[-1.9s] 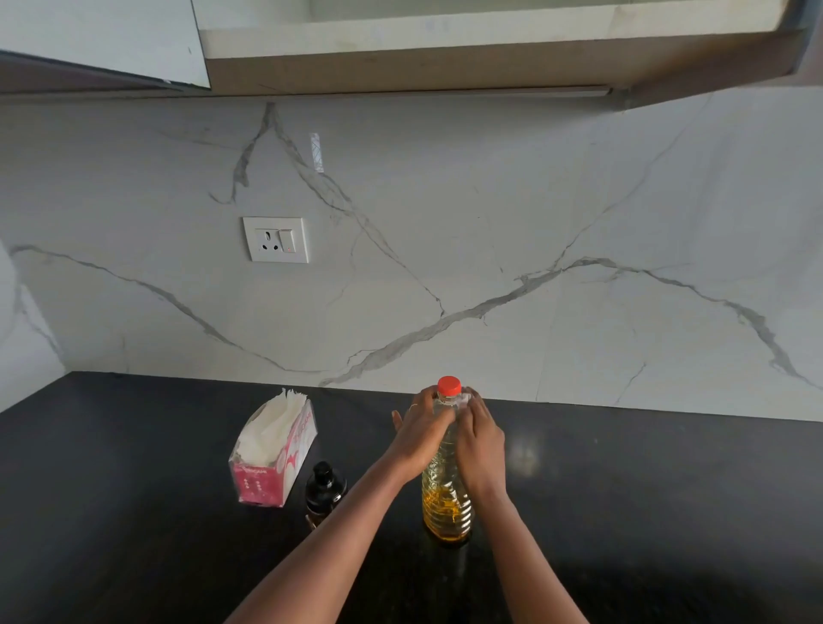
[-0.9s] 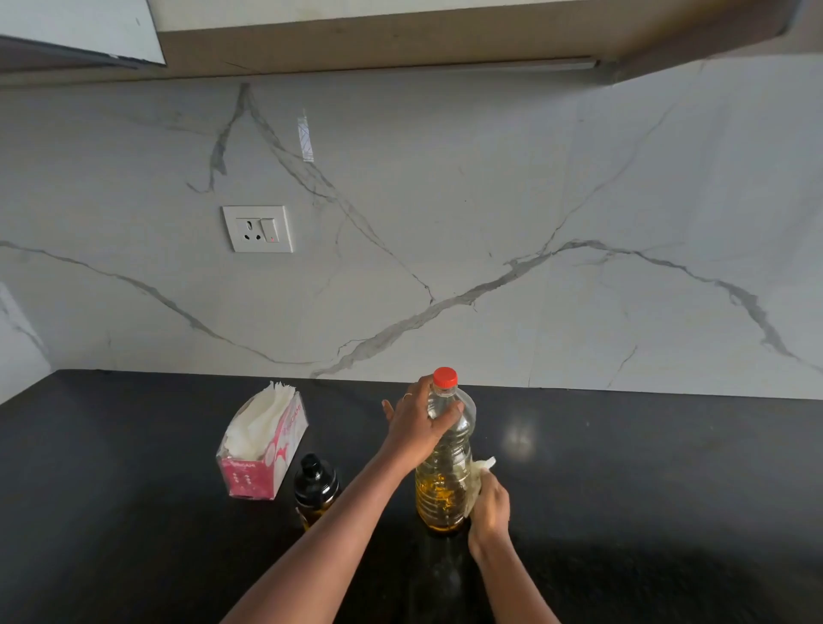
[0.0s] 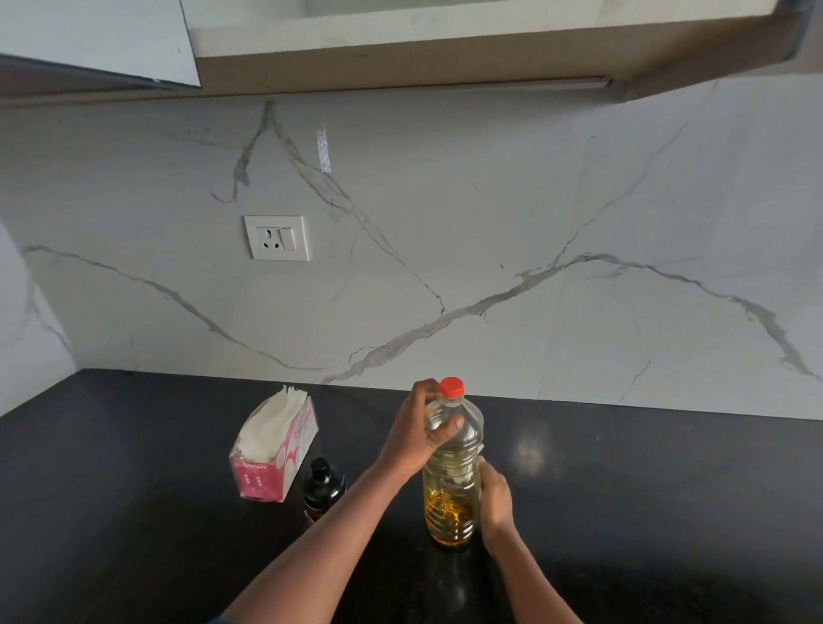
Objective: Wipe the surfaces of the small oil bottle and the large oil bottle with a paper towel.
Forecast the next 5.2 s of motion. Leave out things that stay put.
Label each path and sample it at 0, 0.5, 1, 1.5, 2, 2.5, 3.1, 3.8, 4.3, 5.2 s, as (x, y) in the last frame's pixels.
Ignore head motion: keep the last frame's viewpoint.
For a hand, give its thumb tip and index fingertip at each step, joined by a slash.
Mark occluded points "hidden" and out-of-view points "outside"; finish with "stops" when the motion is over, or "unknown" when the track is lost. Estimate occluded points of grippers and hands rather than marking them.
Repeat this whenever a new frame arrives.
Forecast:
large clear oil bottle with red cap: (451, 470) (444, 462) (445, 464) (441, 458) (439, 457) (442, 454) (413, 426) (426, 443) (425, 449) (432, 462)
crumpled white paper towel: (478, 468) (469, 429) (472, 437) (479, 465) (468, 392) (466, 444) (456, 411) (448, 421) (469, 434) (452, 449)
left hand: (471, 418)/(446, 389) (429, 399)/(446, 388) (478, 403)/(448, 385) (466, 407)/(438, 379) (460, 399)/(440, 380) (469, 399)/(439, 377) (446, 397)/(433, 375) (449, 383)/(430, 366) (442, 391)/(430, 374) (442, 412)/(450, 376)
right hand: (478, 465)/(452, 476) (478, 422)/(458, 415) (472, 430)/(448, 440) (492, 459)/(471, 455) (458, 399)/(446, 381) (463, 435)/(441, 427) (473, 406)/(450, 396) (453, 413)/(429, 411) (489, 432)/(470, 426) (453, 443)/(432, 453)

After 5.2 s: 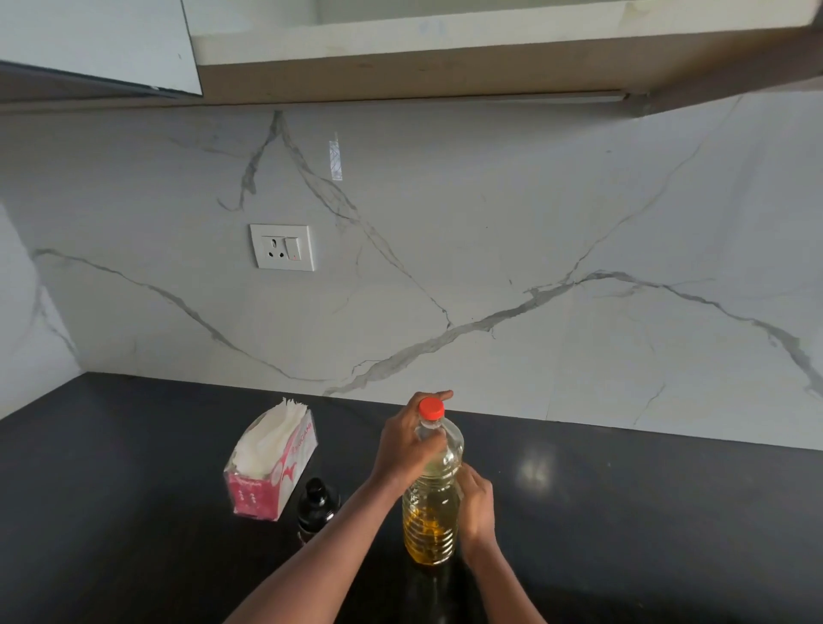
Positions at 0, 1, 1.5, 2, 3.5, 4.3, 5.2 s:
crumpled white paper towel: (454, 473) (453, 486) (453, 492) (457, 441) (457, 502) (448, 465) (456, 446)
left hand: (444, 436)/(453, 397) (432, 417)/(412, 384) (440, 427)/(444, 399) (450, 420)/(445, 419) (446, 419)/(437, 409) (436, 421)/(425, 403) (454, 424)/(435, 409)
right hand: (455, 467)/(433, 477) (432, 414)/(411, 420) (448, 484)/(428, 496) (455, 463)/(452, 437) (457, 512)/(456, 505) (451, 469)/(436, 462) (459, 451)/(443, 464)

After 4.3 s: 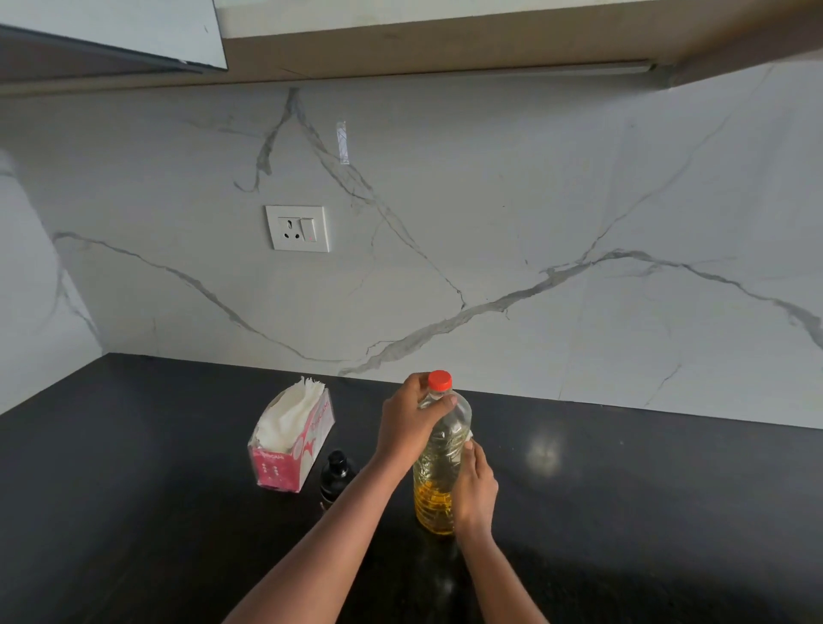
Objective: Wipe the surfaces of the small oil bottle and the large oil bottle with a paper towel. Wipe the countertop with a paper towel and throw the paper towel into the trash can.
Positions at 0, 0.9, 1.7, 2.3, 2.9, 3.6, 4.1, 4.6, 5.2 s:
large clear oil bottle with red cap: (440, 461) (448, 468) (431, 441) (376, 397) (369, 386) stops
small oil bottle with black cap: (337, 481) (337, 481) (337, 481) (337, 481) (337, 481) (337, 493) (304, 476) (252, 478) (217, 517)
crumpled white paper towel: (465, 440) (473, 421) (486, 461) (478, 452) (470, 445) (407, 531) (459, 470) (310, 502) (267, 557)
left hand: (455, 397)/(444, 379) (474, 399)/(454, 384) (442, 373)/(435, 362) (381, 332)/(373, 326) (349, 340)/(326, 326) (368, 516)/(342, 468) (333, 499)/(313, 456) (281, 503)/(259, 458) (253, 525)/(225, 489)
right hand: (469, 443)/(454, 437) (477, 426)/(461, 438) (505, 458)/(487, 450) (494, 436)/(482, 441) (478, 445)/(470, 447) (388, 558)/(403, 511) (431, 484)/(455, 459) (288, 534)/(300, 491) (240, 598)/(258, 539)

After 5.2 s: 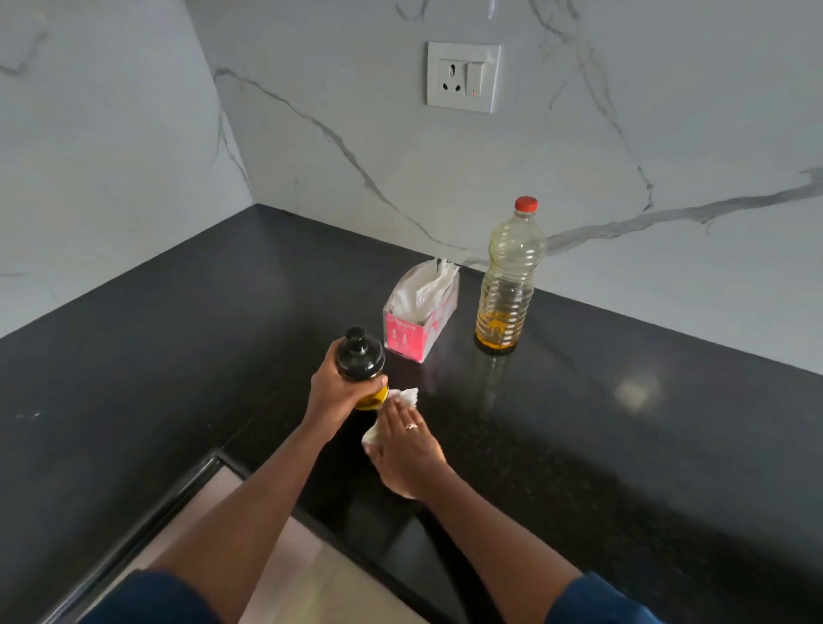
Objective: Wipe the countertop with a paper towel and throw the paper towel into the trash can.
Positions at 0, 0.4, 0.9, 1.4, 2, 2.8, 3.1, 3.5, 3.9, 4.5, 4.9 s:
large clear oil bottle with red cap: (509, 280) (509, 280) (509, 280) (509, 280) (509, 280) (509, 280) (509, 280) (512, 284) (510, 221) (508, 255) (491, 244)
small oil bottle with black cap: (364, 371) (411, 388) (427, 390) (439, 383) stops
crumpled white paper towel: (392, 413) (539, 433) (503, 448) (486, 496) (620, 622) (662, 458) (533, 389) (485, 373) (482, 338) (740, 421) (526, 325)
left hand: (387, 385)/(365, 347) (434, 407)/(414, 362) (450, 406)/(430, 365) (461, 400)/(436, 356) (469, 464)/(427, 421) (544, 300)/(514, 254) (533, 287)/(468, 237) (539, 281)/(502, 247) (535, 223)/(500, 189) (533, 255)/(501, 218) (511, 245)/(482, 210)
right hand: (370, 438)/(385, 396) (509, 451)/(532, 417) (465, 457)/(502, 431) (454, 521)/(485, 477) outside/(611, 593) (622, 458)/(661, 442) (508, 404)/(524, 375) (464, 392)/(475, 359) (461, 351)/(479, 326) (694, 399)/(742, 416) (501, 331)/(521, 315)

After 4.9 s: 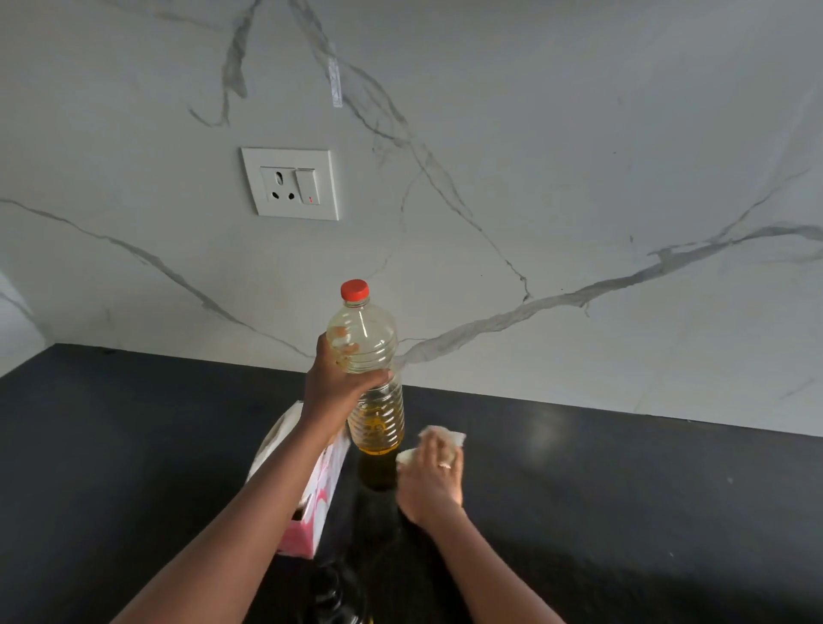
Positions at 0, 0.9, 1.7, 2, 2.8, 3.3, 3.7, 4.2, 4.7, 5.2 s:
large clear oil bottle with red cap: (368, 372) (444, 412) (434, 414) (424, 418) stops
crumpled white paper towel: (433, 445) (662, 503) (593, 549) (601, 537) outside outside outside outside outside outside
left hand: (391, 373)/(348, 332) (468, 417)/(430, 362) (462, 439)/(404, 380) (400, 464)/(366, 417) outside outside outside outside outside outside
right hand: (406, 462)/(425, 431) (620, 495)/(663, 492) (564, 568)/(571, 532) (561, 550)/(595, 518) outside outside unknown

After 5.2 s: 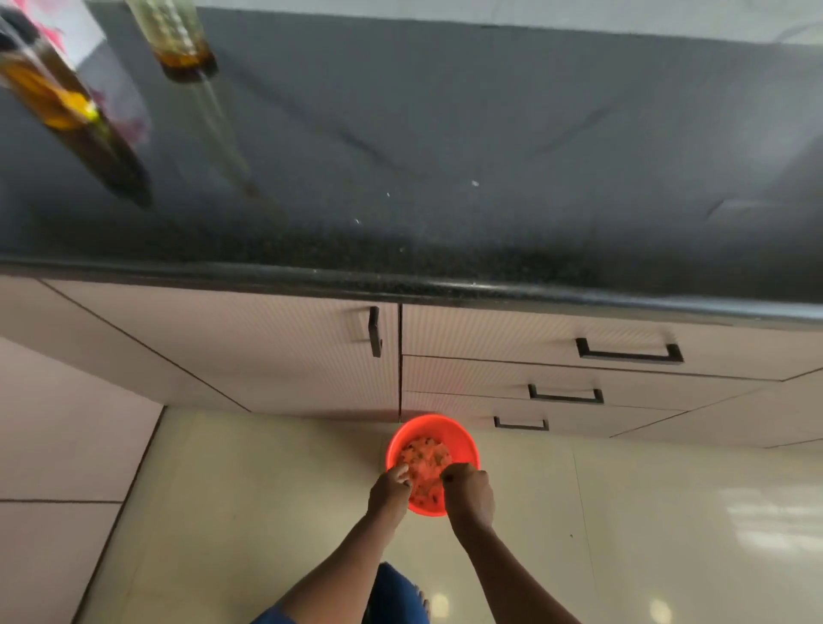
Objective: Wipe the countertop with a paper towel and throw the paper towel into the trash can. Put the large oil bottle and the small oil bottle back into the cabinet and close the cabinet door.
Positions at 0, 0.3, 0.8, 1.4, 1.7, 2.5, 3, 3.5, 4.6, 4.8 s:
large clear oil bottle with red cap: (174, 28) (174, 28) (174, 28) (174, 28) (174, 28) outside outside outside hidden hidden
small oil bottle with black cap: (39, 75) (39, 75) (39, 75) (39, 75) (39, 75) (40, 66) outside hidden hidden hidden
left hand: (407, 484)/(407, 468) (337, 441)/(341, 413) (26, 299)/(4, 257) outside (23, 71)/outside (86, 89)/(42, 66) (32, 8)/outside outside unknown
right hand: (449, 479)/(441, 477) (377, 431)/(377, 439) (115, 285)/(105, 250) outside/(23, 43) (58, 44)/outside outside outside unknown

